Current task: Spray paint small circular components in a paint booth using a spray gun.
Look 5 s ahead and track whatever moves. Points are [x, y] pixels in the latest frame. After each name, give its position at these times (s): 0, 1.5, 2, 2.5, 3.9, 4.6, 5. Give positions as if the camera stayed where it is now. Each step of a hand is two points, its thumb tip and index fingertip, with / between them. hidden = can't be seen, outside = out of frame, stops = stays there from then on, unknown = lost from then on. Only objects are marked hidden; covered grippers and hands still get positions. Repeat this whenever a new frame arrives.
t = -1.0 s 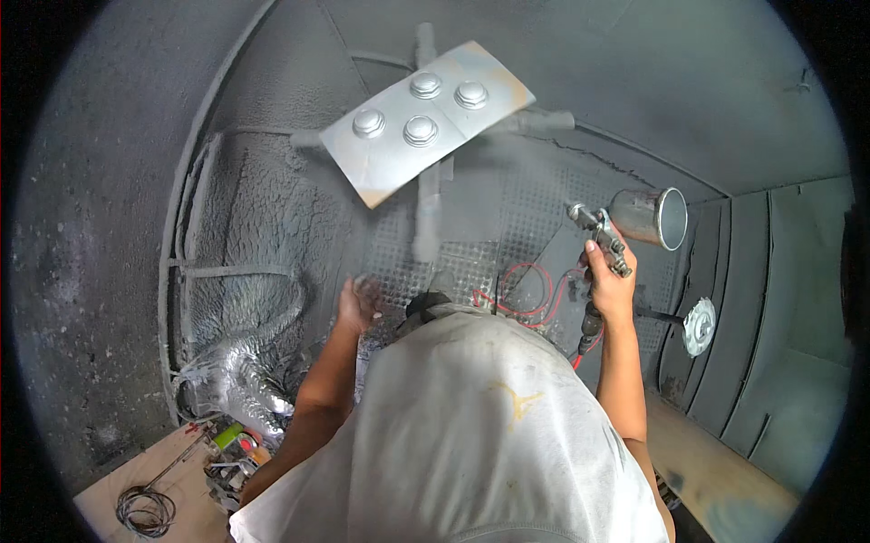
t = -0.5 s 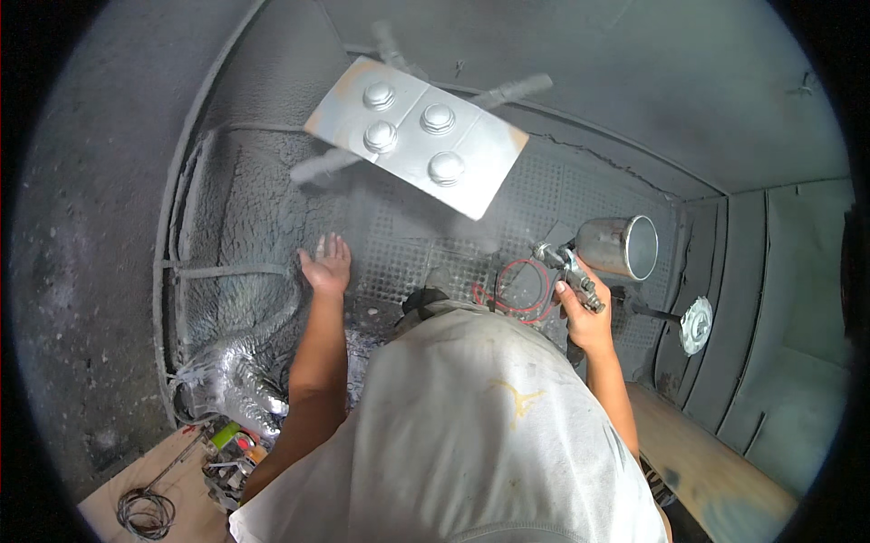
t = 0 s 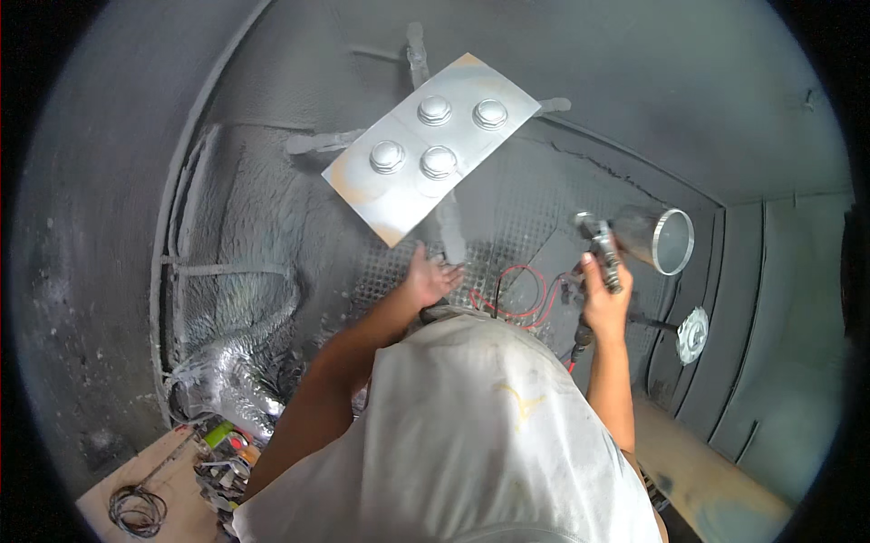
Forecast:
metal spray gun with paint cup: [618, 244] [541, 316] [426, 365] [279, 412] [199, 386] stops
left hand: [416, 243]/[452, 253] [457, 408]/[462, 413] [419, 461]/[425, 458] [421, 505]/[419, 501] [433, 485]/[434, 480] [389, 471]/[390, 465] [410, 439]/[405, 433]
right hand: [585, 258]/[594, 235] [540, 347]/[536, 328] [440, 398]/[424, 379] [288, 428]/[281, 414] [256, 377]/[249, 363] [428, 286]/[426, 278] [432, 233]/[430, 223]

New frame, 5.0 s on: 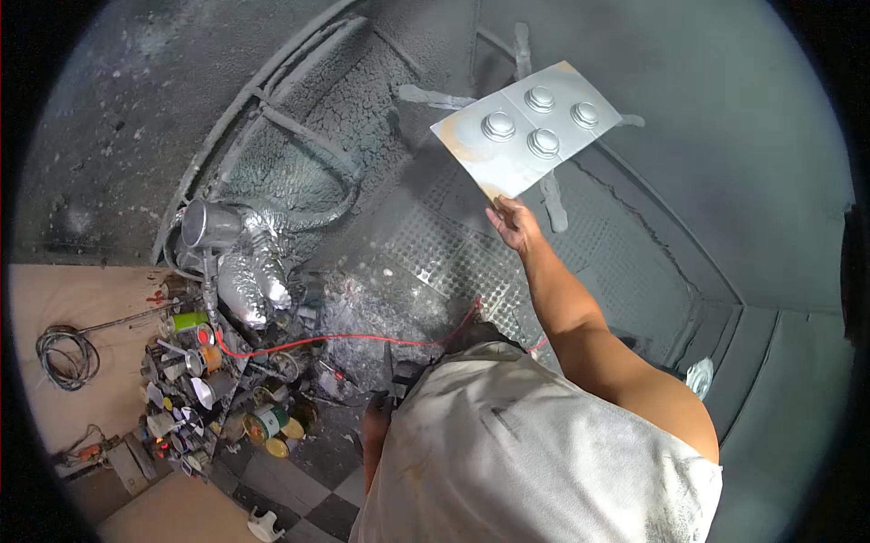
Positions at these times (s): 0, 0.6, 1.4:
silver-painted board with four round caps: [527, 129] [522, 129] [415, 249]
left hand: [389, 400]/[386, 394] [399, 416]/[397, 410] [433, 477]/[429, 472]
right hand: [501, 198]/[501, 191] [500, 199]/[507, 180] [465, 386]/[462, 340]

